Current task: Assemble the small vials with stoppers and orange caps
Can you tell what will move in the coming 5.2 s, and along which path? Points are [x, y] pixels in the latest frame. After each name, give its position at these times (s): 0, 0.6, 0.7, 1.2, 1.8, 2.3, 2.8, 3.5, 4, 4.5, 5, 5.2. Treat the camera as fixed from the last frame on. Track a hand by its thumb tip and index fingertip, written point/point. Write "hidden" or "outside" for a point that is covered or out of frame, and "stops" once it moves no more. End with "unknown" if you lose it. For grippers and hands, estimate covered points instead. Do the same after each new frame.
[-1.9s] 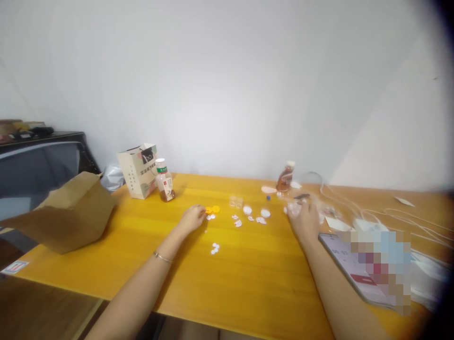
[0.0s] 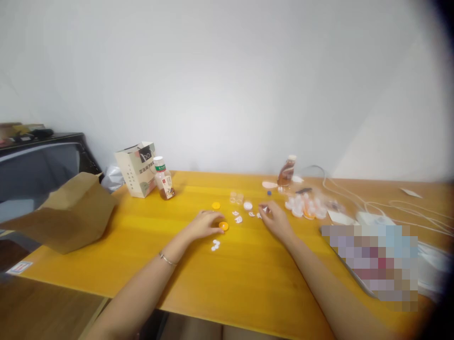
left hand: [223, 229]/[225, 219] [206, 229]/[207, 229] [206, 227]/[207, 228] [206, 227]/[207, 229] [205, 226]/[207, 229] [205, 231]/[205, 230] [213, 223]/[215, 225] [223, 227]/[226, 228] stops
right hand: [261, 209]/[259, 207] [240, 225]/[236, 226] [239, 226]/[236, 228] [234, 232]/[228, 231] [233, 235]/[226, 231] [233, 236]/[225, 230] [230, 244]/[221, 231] [230, 243]/[221, 230] [230, 242]/[222, 230] [231, 241]/[224, 224] stops

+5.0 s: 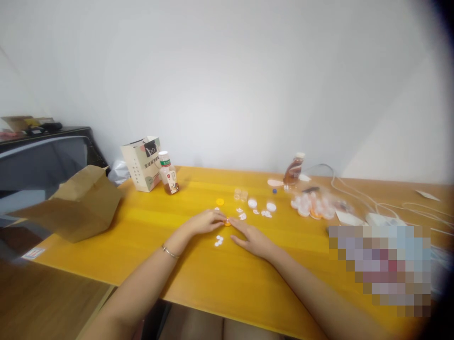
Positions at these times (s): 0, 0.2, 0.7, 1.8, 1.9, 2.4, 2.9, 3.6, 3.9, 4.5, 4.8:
orange round cap: [228, 222] [228, 222] [229, 222] [235, 218] stops
small white round piece: [219, 238] [219, 238] [219, 238] [219, 238] [219, 238] [218, 236] [223, 231] [232, 220] hidden hidden hidden
left hand: [225, 224]/[231, 223] [225, 224]/[231, 224] [225, 226]/[228, 227] [232, 220]/[234, 221] [232, 221]/[235, 221] [217, 238]/[221, 236] [220, 231]/[224, 235] [233, 220]/[232, 220] [234, 219]/[233, 220] [235, 219]/[230, 214] [234, 221]/[230, 213]
right hand: [234, 237]/[227, 220] [234, 237]/[227, 220] [233, 237]/[227, 221] [235, 222]/[234, 214] [235, 223]/[233, 217] [236, 222]/[236, 217] stops

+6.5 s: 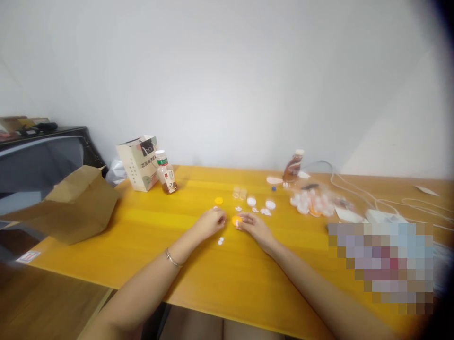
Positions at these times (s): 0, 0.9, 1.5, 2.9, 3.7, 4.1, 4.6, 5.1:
orange round cap: [236, 221] [236, 219] [235, 220] [233, 220] [259, 202] [249, 206] [240, 213] [239, 218]
large white plastic disc: [251, 201] [251, 201] [251, 201] [251, 201] [239, 201] [233, 202] [233, 210] [234, 216]
left hand: [221, 221]/[225, 223] [226, 219]/[229, 222] [233, 217]/[232, 219] [230, 215]/[232, 215] [252, 204]/[253, 207] [232, 203]/[231, 204] [233, 214]/[235, 204] [234, 220]/[238, 210]
right hand: [237, 222]/[238, 216] [237, 221]/[238, 214] [234, 222]/[238, 216] [234, 224]/[232, 215] [257, 205]/[261, 198] [248, 209]/[250, 201] [239, 217]/[240, 208] [238, 222]/[237, 211]

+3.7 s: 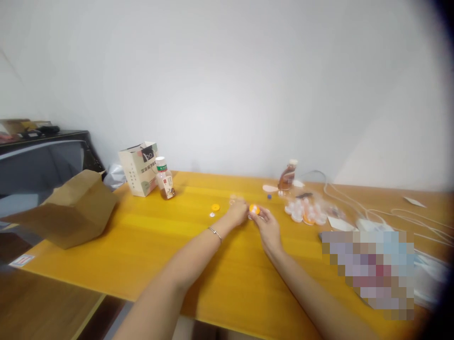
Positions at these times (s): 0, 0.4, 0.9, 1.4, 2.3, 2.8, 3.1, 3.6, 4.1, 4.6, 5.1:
orange round cap: [254, 210] [244, 213] [236, 220] [234, 224] hidden hidden hidden hidden hidden hidden hidden
large white plastic disc: [236, 208] [229, 208] [229, 217] [230, 222] [227, 234] stops
flat white plastic piece: [260, 219] [260, 219] [260, 219] [260, 219] [260, 219] [260, 219] [256, 219] [247, 220] [243, 221] [241, 220] [239, 220]
left hand: [247, 211]/[249, 214] [228, 210]/[227, 211] [229, 220]/[231, 211] [229, 227]/[234, 217] [230, 242]/[236, 233] [227, 238]/[234, 230] [230, 230]/[235, 225] [240, 223]/[240, 223] [232, 220]/[235, 221] [232, 217]/[232, 215] [234, 219]/[233, 215]
right hand: [253, 212]/[257, 206] [243, 216]/[246, 209] [235, 223]/[236, 215] [233, 228]/[233, 218] [231, 233]/[231, 225] [265, 212]/[264, 211] [256, 223]/[253, 218] [249, 218]/[248, 220] [242, 220]/[244, 219] [243, 219]/[243, 214] [241, 219]/[240, 217]

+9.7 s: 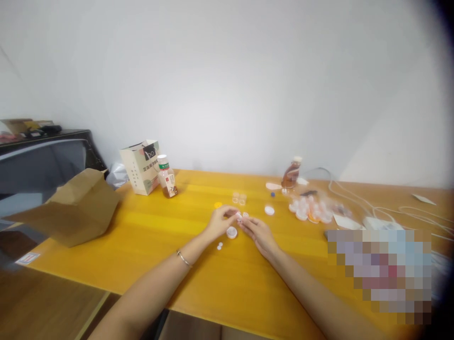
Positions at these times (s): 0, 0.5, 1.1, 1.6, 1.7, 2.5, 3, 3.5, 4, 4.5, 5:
large white plastic disc: [232, 232] [232, 232] [232, 232] [232, 231] [233, 232] [239, 221] stops
clear plastic cover: [236, 198] [236, 198] [236, 198] [236, 198] [236, 198] [236, 199] [231, 201] [230, 209] [237, 217] stops
flat white plastic piece: [239, 215] [237, 217] [231, 227] [231, 228] [233, 228] hidden hidden hidden hidden hidden hidden
left hand: [238, 216]/[239, 211] [235, 216]/[237, 216] [233, 227]/[233, 229] [233, 228]/[234, 229] [234, 229]/[234, 229] [236, 199]/[240, 193] [232, 201]/[233, 195] [228, 208]/[226, 203] [236, 218]/[236, 210] stops
right hand: [243, 219]/[241, 218] [239, 222]/[240, 219] [231, 234]/[234, 230] [231, 235]/[235, 231] [231, 235]/[235, 232] [235, 226]/[238, 219] [235, 226]/[236, 219] [236, 224]/[234, 218] [237, 224]/[234, 218] [237, 225]/[233, 222] [239, 224]/[235, 225]

